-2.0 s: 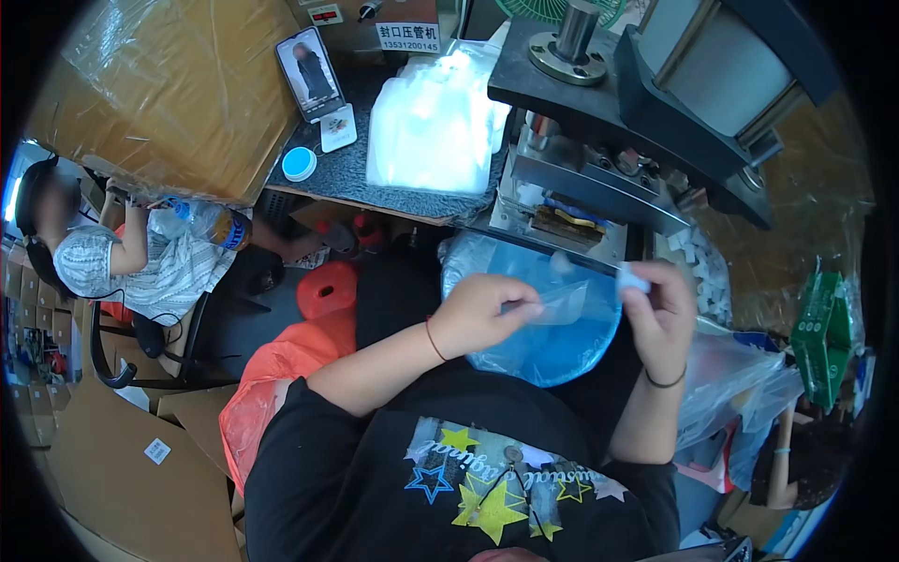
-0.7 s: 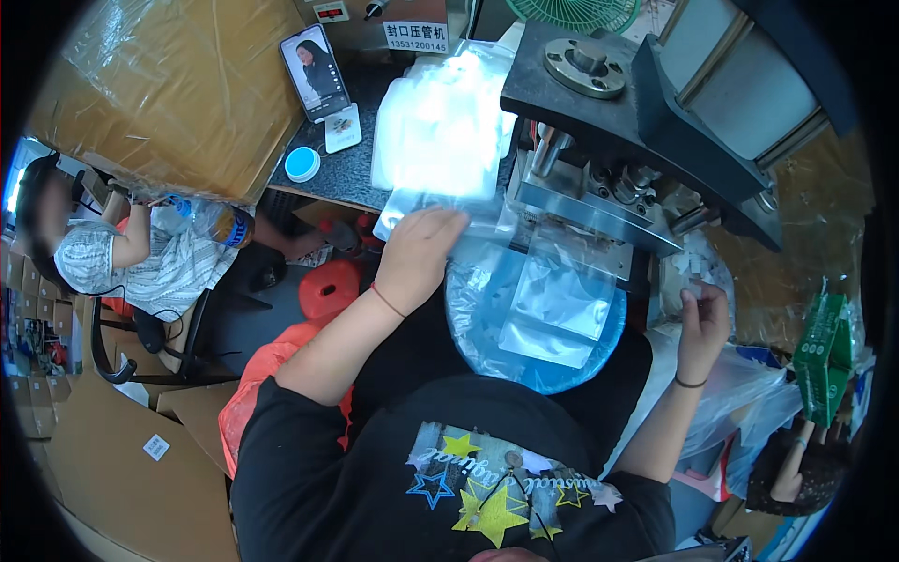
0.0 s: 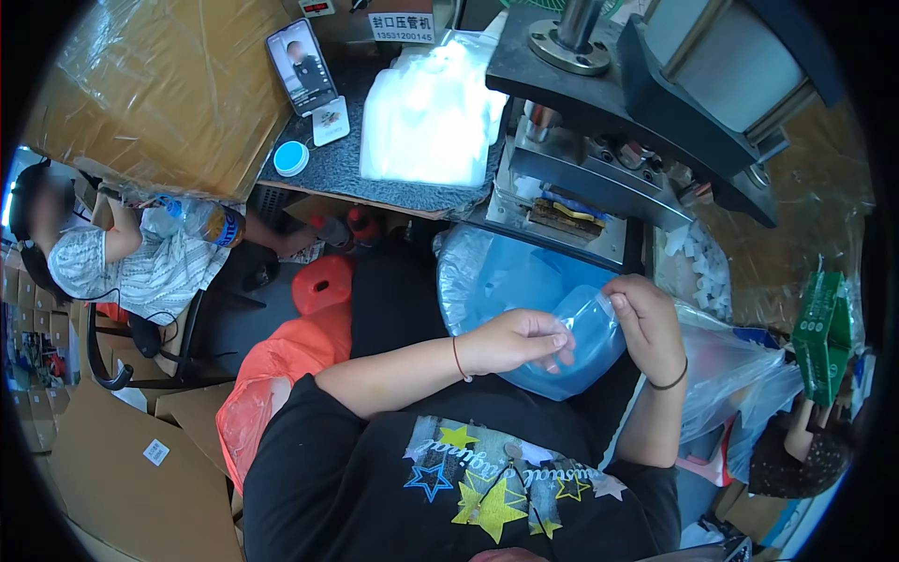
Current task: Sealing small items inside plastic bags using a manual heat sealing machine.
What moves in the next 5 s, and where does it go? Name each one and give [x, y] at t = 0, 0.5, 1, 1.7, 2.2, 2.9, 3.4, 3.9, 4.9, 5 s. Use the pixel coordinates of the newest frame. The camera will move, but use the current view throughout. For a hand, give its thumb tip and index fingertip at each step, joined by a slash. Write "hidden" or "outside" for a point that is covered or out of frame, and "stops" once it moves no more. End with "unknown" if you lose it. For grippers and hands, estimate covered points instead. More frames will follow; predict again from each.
clear plastic pouch: [573, 337] [579, 342] [573, 339] [548, 277] [548, 277] hidden hidden hidden hidden hidden
clear plastic pouch: hidden hidden hidden hidden [554, 281] [579, 337] [550, 283] [549, 279] hidden hidden
clear plastic pouch: hidden hidden hidden hidden hidden hidden hidden [441, 198] [549, 307] [552, 298]
white plastic spout: [605, 299] [619, 290] [608, 286] [600, 248] [593, 222] hidden hidden hidden hidden hidden
white plastic spout: hidden hidden hidden hidden [626, 273] [613, 294] [572, 215] hidden hidden hidden
white plastic spout: hidden hidden hidden hidden hidden hidden hidden [694, 274] [575, 243] [574, 232]
left hand: [563, 340]/[571, 348] [554, 342]/[560, 347] [556, 343]/[564, 345] [447, 189]/[437, 147] [504, 278]/[507, 274] [553, 328]/[557, 334] [542, 279]/[546, 273] [452, 218]/[452, 182] [539, 317]/[545, 310] [538, 305]/[544, 297]
right hand: [613, 293]/[610, 291] [611, 292]/[611, 286] [639, 265]/[637, 254] [672, 261]/[684, 248] [632, 276]/[628, 266] [612, 288]/[614, 278] [675, 271]/[680, 256] [692, 276]/[700, 256] [679, 263]/[687, 252] [680, 265]/[686, 254]

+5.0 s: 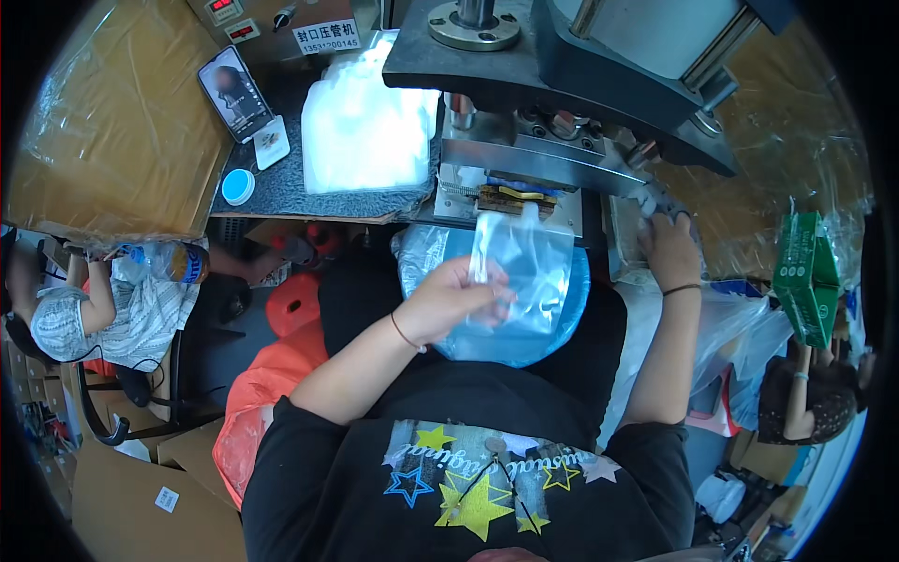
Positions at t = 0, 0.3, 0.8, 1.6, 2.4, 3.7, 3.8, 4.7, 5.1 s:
clear plastic pouch: hidden hidden [389, 215] [547, 326] [515, 272] hidden hidden hidden hidden
clear plastic pouch: hidden hidden hidden hidden hidden [536, 330] [538, 325] [512, 266] hidden
clear plastic pouch: hidden hidden hidden hidden hidden hidden hidden [391, 214] [519, 271]
white plastic spout: hidden hidden hidden [573, 288] [526, 198] hidden hidden hidden hidden
white plastic spout: hidden hidden hidden hidden hidden hidden hidden [677, 229] [600, 250]
left hand: [504, 294]/[509, 286] [497, 253]/[501, 245] [396, 231]/[394, 211] [527, 326]/[532, 336] [504, 275]/[511, 266] [525, 330]/[534, 335] [526, 336]/[537, 336] [408, 233]/[403, 199] [485, 284]/[484, 281]
right hand: [647, 230]/[652, 219] [642, 229]/[642, 220] [682, 234]/[682, 226] [579, 278]/[583, 278] [641, 228]/[650, 208] [567, 284]/[564, 276] [585, 270]/[579, 254] [676, 229]/[679, 226] [586, 255]/[589, 249]

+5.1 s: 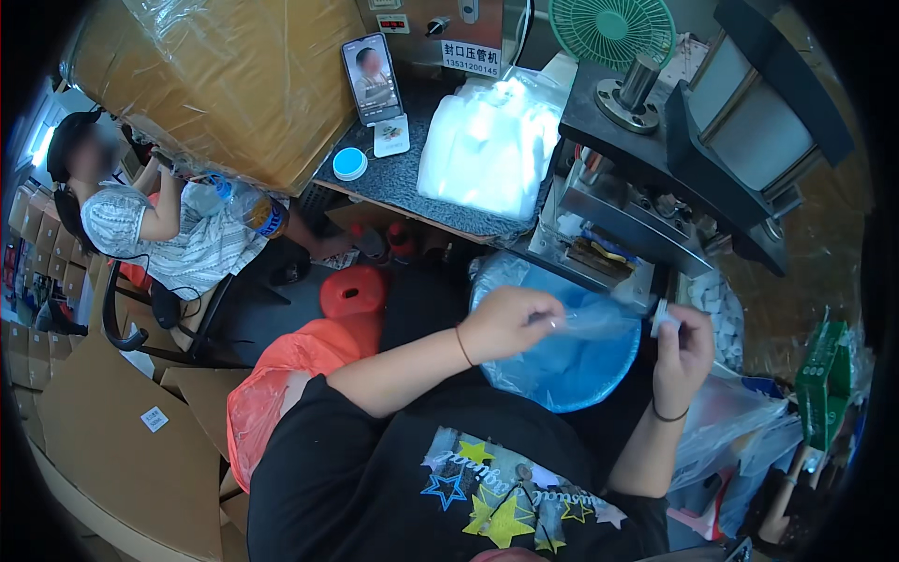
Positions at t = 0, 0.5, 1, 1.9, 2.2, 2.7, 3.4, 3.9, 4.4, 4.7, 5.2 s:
clear plastic pouch: [587, 320] [601, 379] [582, 317] hidden hidden hidden hidden hidden hidden hidden hidden
clear plastic pouch: hidden hidden hidden [593, 339] [595, 382] [587, 317] [591, 305] hidden hidden hidden hidden
clear plastic pouch: hidden hidden hidden hidden hidden hidden [576, 320] [597, 370] [584, 367] [581, 314] [581, 316]
white plastic spout: [662, 319] [643, 348] hidden hidden hidden hidden hidden hidden hidden hidden hidden
white plastic spout: hidden hidden hidden [637, 312] [634, 353] [625, 314] [611, 262] hidden hidden hidden hidden
white plastic spout: hidden hidden hidden hidden hidden hidden [636, 339] [635, 339] [625, 325] [608, 250] [603, 265]
left hand: [556, 323]/[554, 321] [581, 384]/[587, 391] [574, 306]/[582, 302] [564, 337]/[563, 336] [577, 383]/[585, 382] [570, 296]/[573, 280] [534, 316]/[534, 315] [579, 374]/[585, 382] [570, 376]/[577, 374] [574, 309]/[583, 306] [499, 248]/[503, 207]
right hand: [649, 320]/[653, 316] [652, 340]/[648, 332] [686, 312]/[691, 299] [639, 322]/[640, 313] [643, 344]/[644, 329] [683, 341]/[687, 337] [642, 341]/[644, 329] [644, 334]/[642, 338] [681, 313]/[684, 297] [692, 308]/[701, 295] [709, 314]/[711, 299]

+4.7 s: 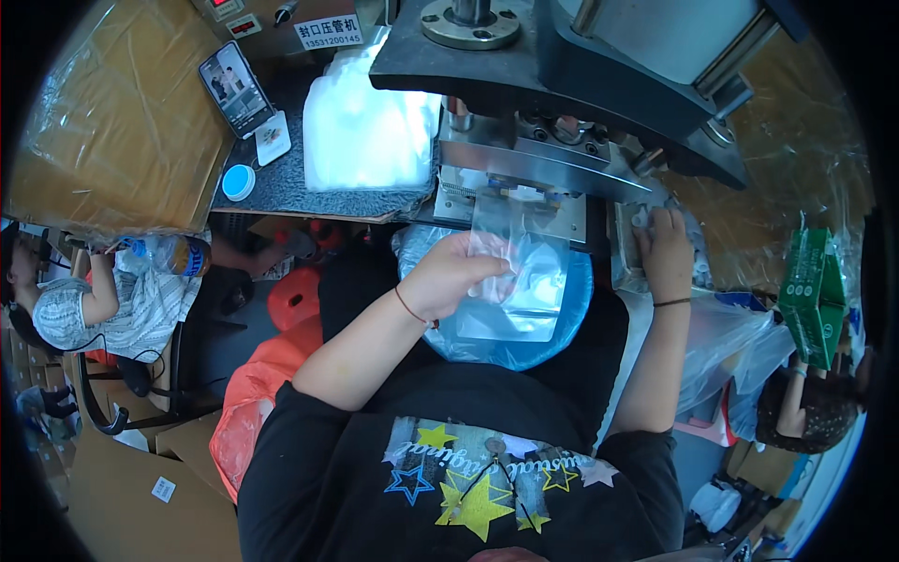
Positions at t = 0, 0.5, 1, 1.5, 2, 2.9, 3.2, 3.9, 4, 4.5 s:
clear plastic pouch: hidden [389, 205] [427, 225] [537, 325] [515, 279] [508, 284] hidden hidden hidden hidden
clear plastic pouch: hidden hidden hidden hidden hidden [413, 216] [531, 301] [544, 338] [551, 338] [514, 273]
white plastic spout: [525, 194] [523, 212] [520, 229] hidden hidden hidden hidden hidden hidden hidden
white plastic spout: hidden hidden [652, 241] [582, 291] [530, 200] hidden hidden hidden hidden hidden
white plastic spout: hidden hidden hidden hidden hidden [665, 244] [585, 273] [576, 307] [582, 286] [561, 258]
left hand: [504, 266]/[514, 260] [407, 221]/[398, 178] [403, 246]/[408, 240] [516, 323]/[523, 325] [503, 276]/[511, 270] [398, 234]/[410, 224] [514, 301]/[513, 308] [546, 338]/[552, 343] [544, 341]/[552, 344] [508, 260]/[519, 247]
right hand: [642, 231]/[650, 216] [664, 234]/[662, 217] [652, 251]/[657, 235] [589, 286]/[585, 276] [641, 241]/[645, 222] [651, 247]/[654, 239] [590, 271]/[599, 260] [586, 293]/[586, 286] [596, 279]/[595, 266] [639, 254]/[651, 240]

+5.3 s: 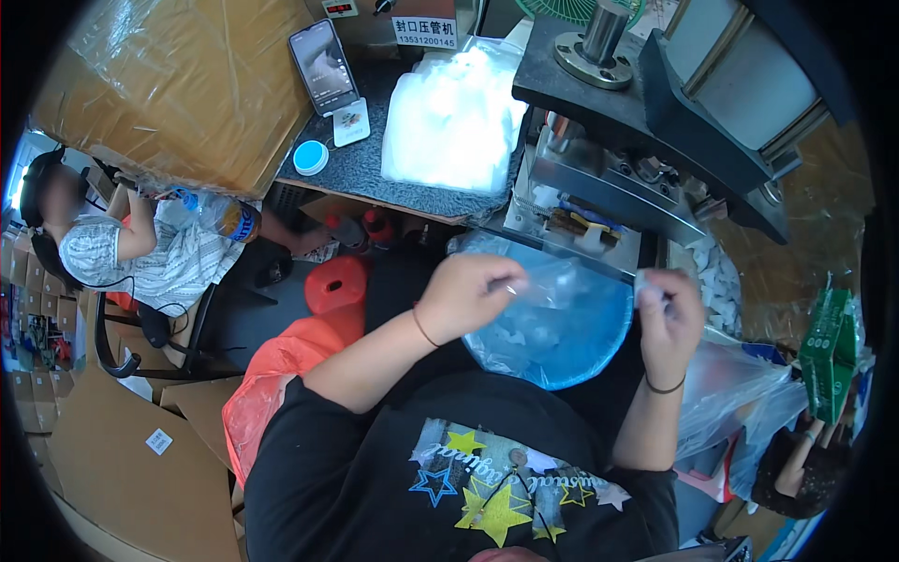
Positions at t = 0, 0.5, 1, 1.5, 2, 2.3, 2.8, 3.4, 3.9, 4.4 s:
clear plastic pouch: [551, 285] [574, 342] [562, 293] [563, 294] hidden hidden hidden hidden hidden hidden
clear plastic pouch: hidden hidden hidden [484, 223] [576, 350] [569, 327] [568, 295] [568, 295] hidden hidden
clear plastic pouch: hidden hidden hidden hidden hidden hidden hidden [484, 222] [584, 351] [566, 292]
white plastic spout: [645, 287] [617, 297] hidden hidden hidden hidden hidden hidden hidden hidden
white plastic spout: hidden hidden [641, 323] [617, 320] [619, 323] [601, 264] [593, 254] [584, 241] hidden hidden
white plastic spout: hidden hidden hidden hidden hidden hidden hidden [704, 288] [622, 318] hidden
left hand: [514, 285]/[518, 280] [563, 354]/[573, 352] [538, 239]/[532, 231] [455, 238]/[462, 230] [568, 346]/[572, 353] [565, 326]/[573, 320] [492, 197]/[477, 156] [460, 237]/[466, 230] [567, 345]/[571, 354] [566, 283]/[573, 276]
right hand: [633, 290]/[638, 284] [655, 292]/[657, 277] [641, 308]/[640, 313] [612, 318]/[619, 312] [624, 312]/[627, 308] [694, 285]/[707, 271] [698, 289]/[704, 270] [697, 292]/[706, 280] [620, 313]/[629, 304] [658, 312]/[668, 299]

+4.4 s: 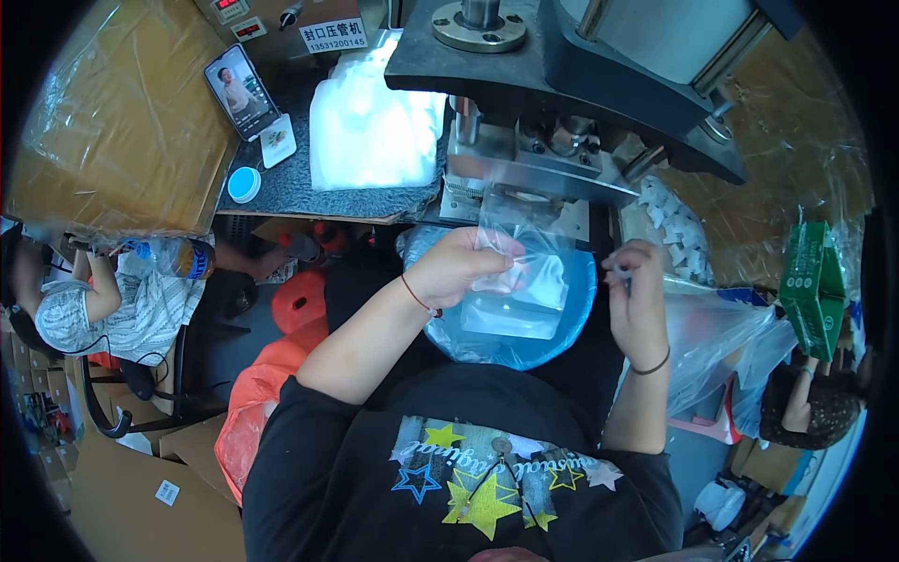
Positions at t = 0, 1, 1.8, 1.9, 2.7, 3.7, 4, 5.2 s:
clear plastic pouch: hidden [535, 303] [513, 266] [513, 266] hidden hidden hidden hidden
clear plastic pouch: hidden hidden hidden hidden [530, 322] [518, 270] [518, 270] hidden
clear plastic pouch: hidden hidden hidden hidden hidden [416, 207] [503, 263] [548, 330]
white plastic spout: [617, 274] [564, 271] hidden hidden hidden hidden hidden hidden
white plastic spout: hidden hidden hidden hidden hidden [659, 236] [553, 241] [581, 294]
left hand: [514, 260]/[522, 252] [509, 308]/[512, 310] [453, 222]/[438, 188] [433, 212]/[417, 172] [518, 312]/[528, 318] [398, 224]/[401, 215] [475, 274]/[477, 272] [541, 315]/[548, 322]
right hand: [619, 273]/[626, 259] [571, 261]/[569, 259] [657, 229]/[662, 213] [660, 226]/[667, 211] [569, 265]/[563, 257] [657, 239]/[662, 232] [567, 245]/[561, 241] [589, 285]/[595, 282]

